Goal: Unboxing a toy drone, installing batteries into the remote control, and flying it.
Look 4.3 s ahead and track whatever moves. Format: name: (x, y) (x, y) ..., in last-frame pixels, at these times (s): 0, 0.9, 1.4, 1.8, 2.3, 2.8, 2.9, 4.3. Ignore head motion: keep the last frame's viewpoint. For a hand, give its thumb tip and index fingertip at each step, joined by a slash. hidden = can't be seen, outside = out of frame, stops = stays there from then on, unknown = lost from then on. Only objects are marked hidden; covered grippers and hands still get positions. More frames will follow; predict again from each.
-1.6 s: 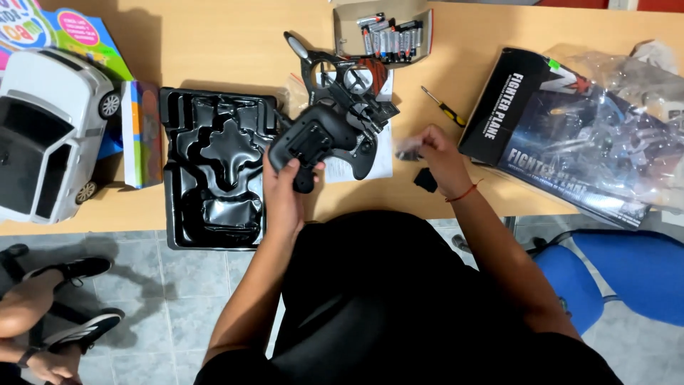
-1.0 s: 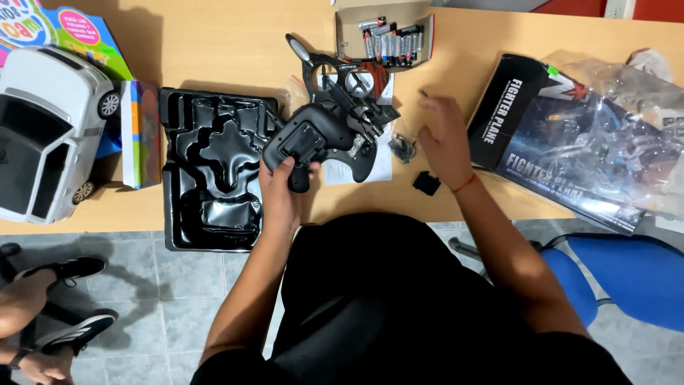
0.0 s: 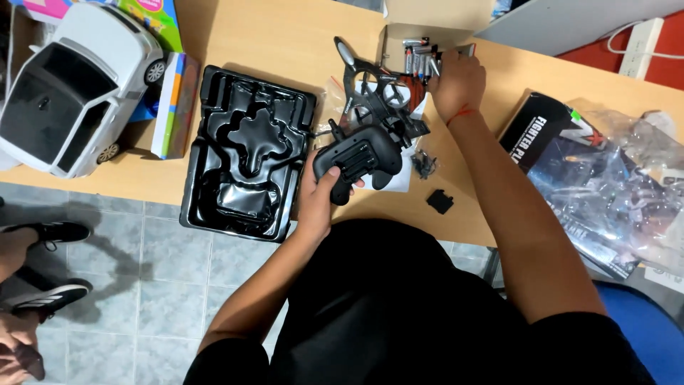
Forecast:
black remote controller: (356, 158) (375, 162) (380, 171) (377, 170) (358, 170) (375, 156) (377, 156) (392, 169)
silver and black battery: hidden (379, 177) (384, 186) (386, 182) (435, 54) hidden hidden hidden
left hand: (337, 169)/(332, 152) (371, 196)/(357, 158) (373, 211)/(356, 157) (368, 209)/(352, 160) (346, 203)/(339, 166) (360, 186)/(357, 150) (362, 184)/(357, 149) (374, 196)/(368, 159)
right hand: (439, 77)/(445, 64) (379, 201)/(380, 178) (379, 211)/(382, 186) (395, 207)/(386, 196) (446, 65)/(436, 62) (419, 84)/(428, 56) (419, 84)/(430, 59) (396, 184)/(399, 167)

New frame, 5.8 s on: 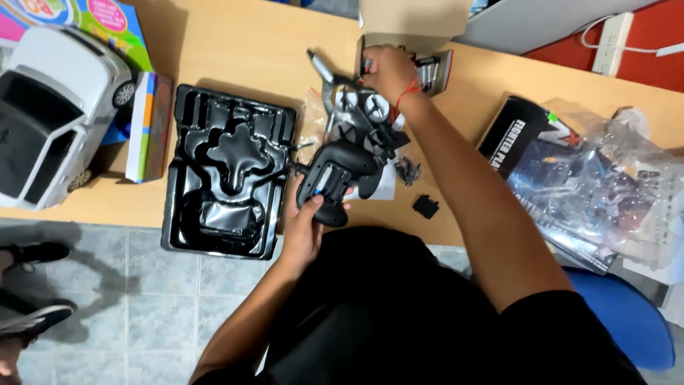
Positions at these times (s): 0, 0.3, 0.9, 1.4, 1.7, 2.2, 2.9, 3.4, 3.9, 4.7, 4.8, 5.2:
black remote controller: (335, 180) (339, 171) (354, 170) (361, 179) (366, 183) (364, 189) (315, 216) (331, 208) (345, 203) (360, 206) stops
silver battery with blue end: (323, 181) (328, 170) (343, 169) (353, 178) (359, 183) (356, 187) (308, 215) (326, 211) hidden hidden hidden hidden
silver battery with blue end: hidden (369, 70) (443, 167) (379, 200) (378, 204) (366, 200) (313, 219) (331, 214) hidden hidden hidden hidden
left hand: (320, 194)/(312, 172) (326, 184)/(320, 164) (342, 183)/(331, 158) (342, 196)/(331, 172) (342, 198)/(336, 176) (339, 204)/(336, 182) (303, 222)/(295, 209) (323, 217)/(316, 211) (338, 212)/(326, 211) (355, 217)/(348, 200) (355, 217)/(347, 200) (348, 215)/(340, 200)
right hand: (366, 78)/(361, 64) (367, 76)/(365, 69) (449, 166)/(442, 153) (386, 201)/(378, 186) (378, 203)/(385, 186) (374, 201)/(374, 183) (441, 86)/(437, 83) (414, 91)/(429, 82) (444, 74)/(440, 74) (420, 82)/(423, 74) (411, 81)/(418, 65) (398, 88)/(405, 75)

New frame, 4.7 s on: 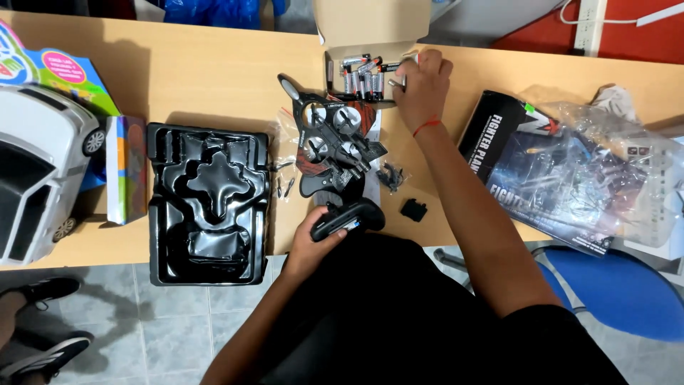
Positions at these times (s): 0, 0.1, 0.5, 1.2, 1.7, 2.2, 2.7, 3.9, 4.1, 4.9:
black remote controller: (347, 219) (347, 220) (344, 217) (318, 207) (320, 203) (327, 191) (324, 182) (331, 184) (328, 181) (326, 202)
silver battery with blue end: hidden hidden hidden (305, 206) (304, 204) (312, 189) (310, 181) (317, 182) (315, 179) (311, 203)
silver battery with blue end: hidden hidden hidden (312, 209) (311, 207) (319, 191) (316, 183) (323, 184) (322, 182) (320, 206)
slim silver battery with black end: hidden hidden hidden hidden hidden hidden hidden (381, 76) (401, 117) (368, 241)
left hand: (343, 231)/(336, 214) (343, 231)/(335, 214) (336, 230)/(327, 215) (301, 218)/(301, 200) (300, 215)/(299, 199) (309, 198)/(307, 184) (307, 190)/(305, 178) (312, 190)/(311, 175) (312, 189)/(311, 174) (308, 221)/(301, 194)
right hand: (396, 86)/(398, 78) (387, 87)/(391, 71) (374, 96)/(379, 82) (381, 97)/(381, 91) (394, 83)/(388, 79) (377, 99)/(379, 96) (426, 60)/(414, 60) (382, 79)/(382, 83) (401, 121)/(398, 118) (360, 254)/(363, 226)

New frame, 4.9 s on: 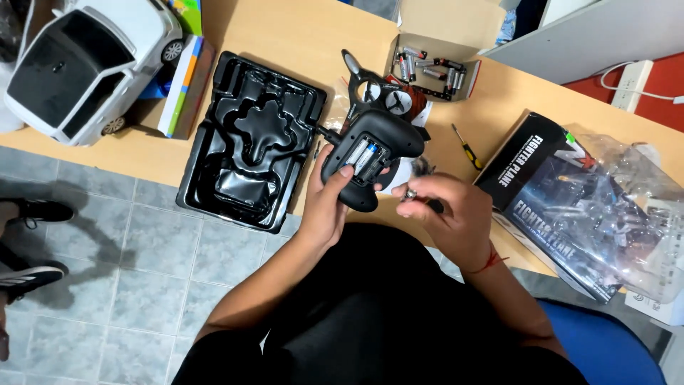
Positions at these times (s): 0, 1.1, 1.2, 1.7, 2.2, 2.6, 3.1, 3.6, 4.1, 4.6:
black remote controller: (371, 156) (397, 185) (415, 194) (487, 221) (507, 237) (510, 251) (522, 261) (540, 262) (545, 222) (544, 262)
silver battery with blue end: (357, 153) (383, 186) (399, 195) (471, 226) (497, 242) (505, 257) (522, 268) hidden hidden hidden
silver battery with blue end: (364, 158) (391, 190) (407, 199) (481, 229) (504, 245) (512, 257) (528, 267) hidden hidden hidden
slim silver battery with black end: (409, 194) (440, 235) (455, 247) (538, 283) (587, 295) (558, 291) (535, 268) (541, 261) hidden hidden
left hand: (351, 167)/(347, 144) (394, 212)/(377, 169) (422, 226)/(397, 175) (500, 253)/(463, 201) (491, 268)/(466, 228) (498, 284)/(475, 249) (509, 295)/(490, 261) (521, 291)/(497, 251) (548, 302)/(539, 264) (536, 277)/(525, 239)
right hand: (398, 204)/(407, 178) (420, 248)/(453, 246) (432, 253)/(464, 248) (520, 285)/(550, 285) (587, 302)/(607, 296) (554, 310)/(562, 311) (571, 310)/(604, 293) (563, 292)/(594, 226) (565, 240)/(563, 222) (554, 274)/(550, 243)

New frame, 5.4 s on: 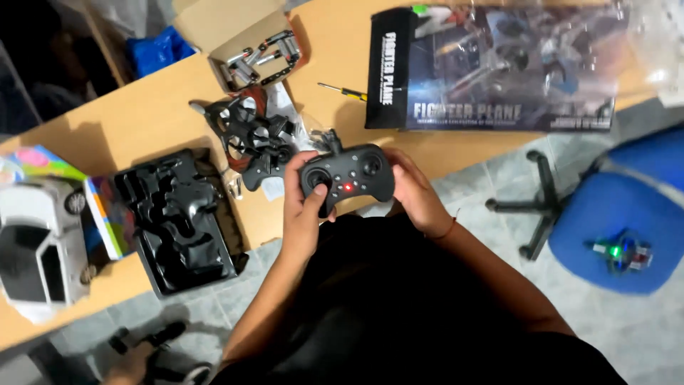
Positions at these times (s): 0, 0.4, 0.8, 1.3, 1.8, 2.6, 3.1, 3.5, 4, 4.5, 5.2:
black remote controller: (346, 176) (427, 222) (501, 366) outside outside outside outside outside outside outside outside
left hand: (322, 185)/(311, 155) (410, 229)/(418, 185) (508, 353)/(513, 336) outside outside outside outside outside outside outside outside
right hand: (399, 169)/(384, 154) (432, 244)/(456, 208) outside/(528, 368) outside outside outside outside outside outside outside outside

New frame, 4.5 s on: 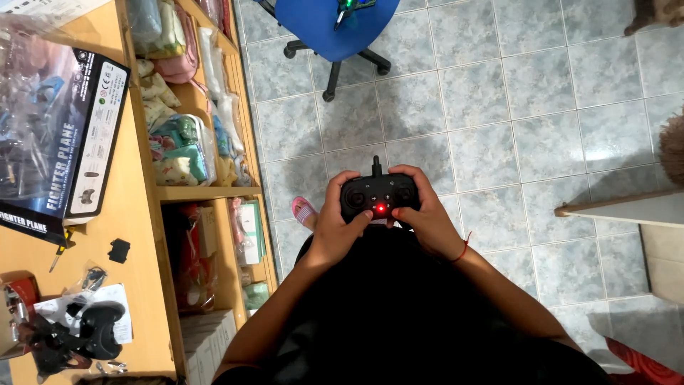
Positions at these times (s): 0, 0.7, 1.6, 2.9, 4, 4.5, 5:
black remote controller: (379, 197) (397, 182) outside outside outside outside outside
left hand: (369, 212)/(359, 174) (386, 191)/(375, 158) outside outside outside outside outside
right hand: (392, 212)/(391, 171) (409, 197)/(408, 158) outside outside outside outside outside

